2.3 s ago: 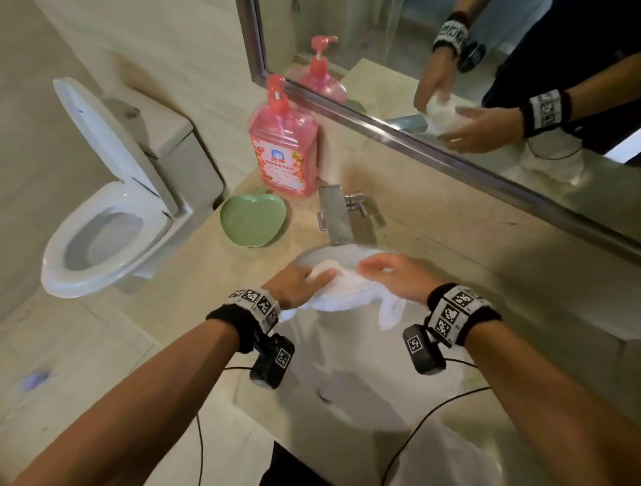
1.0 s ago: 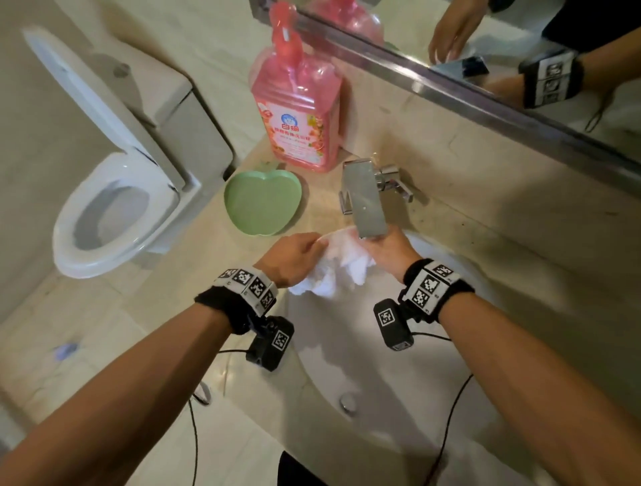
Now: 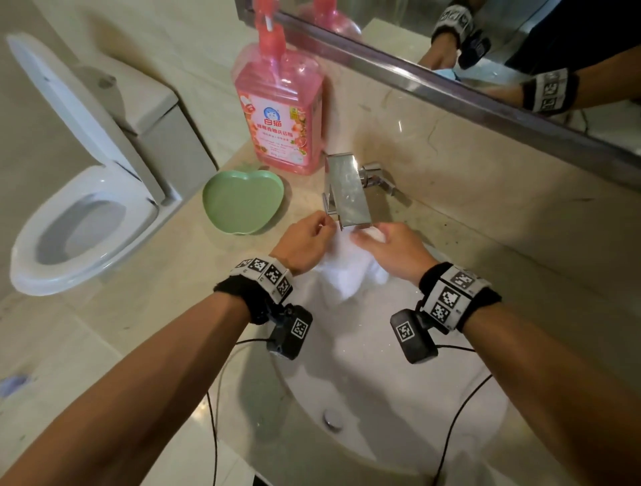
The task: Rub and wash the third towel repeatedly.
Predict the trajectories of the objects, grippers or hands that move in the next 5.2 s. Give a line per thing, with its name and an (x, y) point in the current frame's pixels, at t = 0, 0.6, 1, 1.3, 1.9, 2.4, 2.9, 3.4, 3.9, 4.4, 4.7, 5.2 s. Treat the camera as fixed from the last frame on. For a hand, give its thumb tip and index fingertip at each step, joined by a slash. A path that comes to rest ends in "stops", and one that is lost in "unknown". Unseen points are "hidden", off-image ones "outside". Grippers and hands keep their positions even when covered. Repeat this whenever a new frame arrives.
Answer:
small white towel: (349, 263) (364, 263) (349, 261) (360, 267) (346, 260) (352, 258) (353, 257) (347, 255) (367, 253) (349, 261) (359, 258) (354, 268)
left hand: (335, 222)/(332, 234) (369, 230)/(366, 238) (339, 230)/(335, 237) (362, 238)/(368, 228) (337, 220)/(329, 237) (345, 232)/(344, 237) (339, 234)/(341, 241) (328, 238)/(329, 237) (360, 229)/(364, 221) (336, 226)/(331, 223) (350, 234)/(355, 235) (354, 233)/(354, 229)
right hand: (354, 233)/(359, 240) (375, 247)/(379, 239) (352, 232)/(349, 228) (367, 251)/(361, 238) (350, 241)/(348, 233) (361, 231)/(360, 239) (364, 238)/(362, 241) (357, 232)/(351, 227) (366, 229)/(373, 242) (339, 238)/(342, 241) (360, 224)/(355, 232) (354, 235)/(358, 246)

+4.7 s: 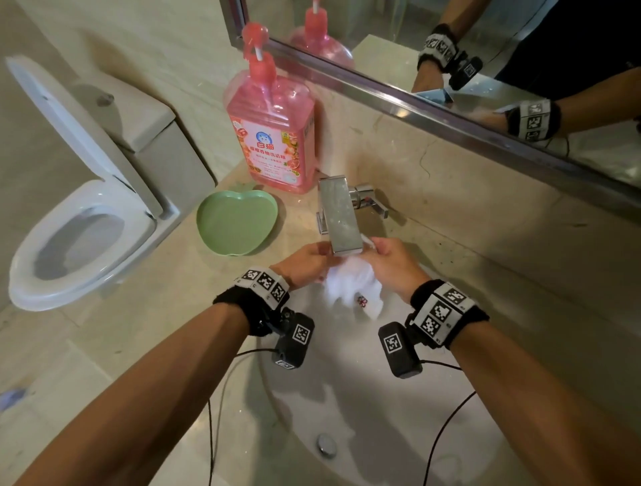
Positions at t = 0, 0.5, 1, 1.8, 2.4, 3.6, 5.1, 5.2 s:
small white towel: (353, 281) (348, 291) (360, 287) (340, 277) (348, 282) (334, 294) (350, 274) (349, 287)
left hand: (343, 256)/(348, 256) (347, 256)/(348, 250) (358, 252)/(362, 245) (306, 236)/(305, 247) (317, 242)/(314, 253) (328, 263)/(327, 272) (324, 226)/(309, 221) (323, 239)/(315, 240)
right hand: (353, 247)/(349, 254) (347, 258)/(352, 268) (360, 262)/(370, 271) (365, 255)/(364, 249) (396, 253)/(395, 271) (342, 256)/(340, 270) (416, 252)/(409, 255) (410, 254)/(409, 259)

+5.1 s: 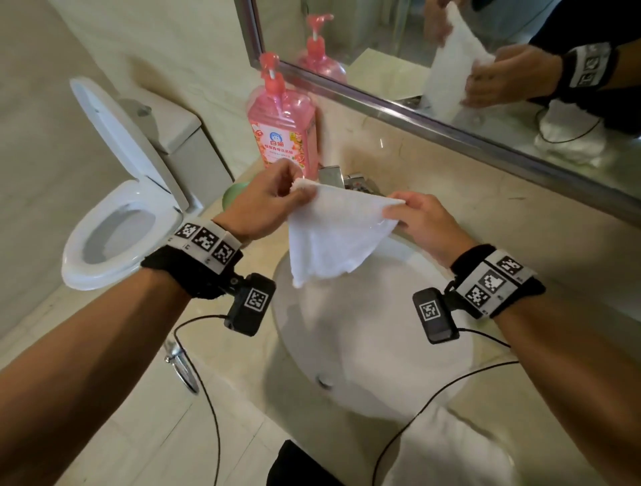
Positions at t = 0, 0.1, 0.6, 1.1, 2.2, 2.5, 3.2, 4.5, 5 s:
small white towel: (335, 227) (336, 238) (358, 253) (325, 245) (354, 246) (327, 250) (352, 256) (361, 248) (348, 241)
left hand: (315, 189)/(306, 189) (316, 203)/(311, 205) (340, 229)/(343, 239) (312, 216)/(315, 225) (344, 233)/(346, 225) (326, 234)/(320, 233) (340, 239)/(341, 230) (335, 233)/(331, 223) (324, 218)/(321, 218)
right hand: (384, 214)/(378, 215) (381, 216)/(378, 218) (381, 231)/(374, 236) (353, 237)/(345, 235) (366, 256)/(367, 245) (342, 237)/(348, 240) (362, 260)/(367, 248) (376, 234)/(378, 217) (370, 236)/(371, 225)

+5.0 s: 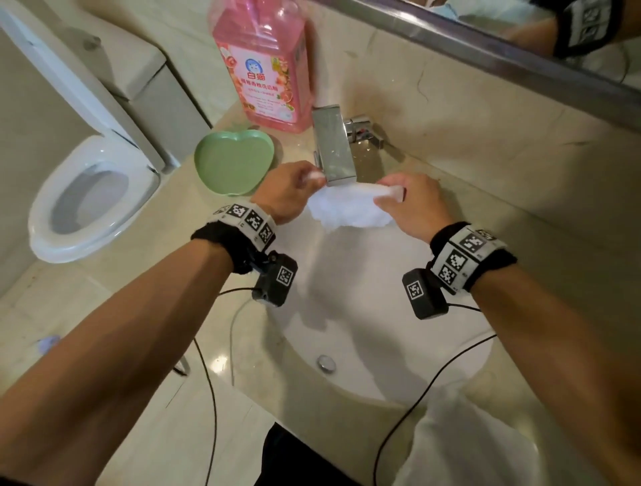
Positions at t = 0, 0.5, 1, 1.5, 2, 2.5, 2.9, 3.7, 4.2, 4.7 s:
small white towel: (351, 204) (314, 210) (348, 211) (364, 200) (338, 214) (335, 214) (347, 207) (346, 212) (347, 209) (329, 215)
left hand: (320, 176)/(316, 176) (298, 182)/(290, 191) (312, 206)/(312, 210) (338, 212)/(336, 209) (308, 223)/(307, 201) (332, 228)/(323, 194) (345, 238)/(341, 206) (330, 215)/(329, 202) (345, 208)/(344, 199) (326, 217)/(322, 199)
right hand: (377, 197)/(379, 183) (334, 189)/(336, 187) (362, 190)/(358, 179) (376, 196)/(377, 184) (351, 201)/(348, 189) (346, 204)/(332, 180) (367, 209)/(357, 187) (339, 233)/(351, 212) (360, 216)/(359, 208) (334, 221)/(325, 199)

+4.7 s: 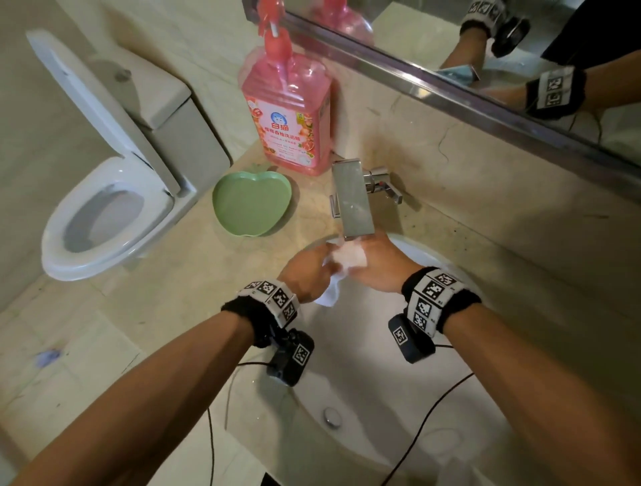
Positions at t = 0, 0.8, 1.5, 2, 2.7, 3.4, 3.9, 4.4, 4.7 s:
small white towel: (344, 263) (346, 267) (358, 260) (334, 259) (367, 257) (361, 255) (366, 254) (341, 255) (338, 253)
left hand: (340, 266)/(337, 245) (347, 259)/(340, 243) (344, 231)/(336, 226) (328, 235)/(322, 240) (360, 277)/(359, 252) (361, 250)/(353, 252) (369, 252)/(368, 246) (339, 263)/(331, 241) (334, 265)/(318, 249)
right hand: (348, 270)/(340, 245) (358, 256)/(347, 235) (374, 263)/(381, 249) (341, 260)/(344, 248) (382, 266)/(376, 250) (351, 267)/(362, 252) (364, 262)/(365, 246) (341, 265)/(336, 238) (338, 274)/(341, 247)

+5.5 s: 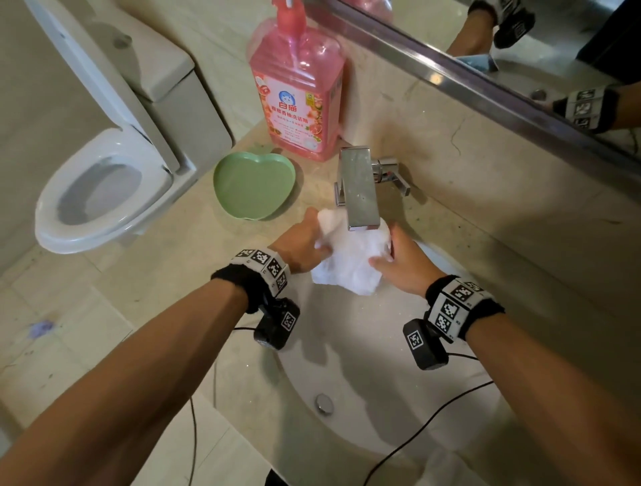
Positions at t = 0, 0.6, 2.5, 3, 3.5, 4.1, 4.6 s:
small white towel: (351, 253) (355, 255) (371, 250) (351, 247) (338, 254) (364, 257) (323, 267)
left hand: (330, 248)/(318, 221) (344, 249)/(336, 253) unknown
right hand: (374, 258)/(373, 234) (395, 243)/(362, 239) (371, 263)/(376, 261) (341, 259)/(341, 242) (351, 251)/(347, 236) (382, 238)/(385, 236) (346, 243)/(347, 236)

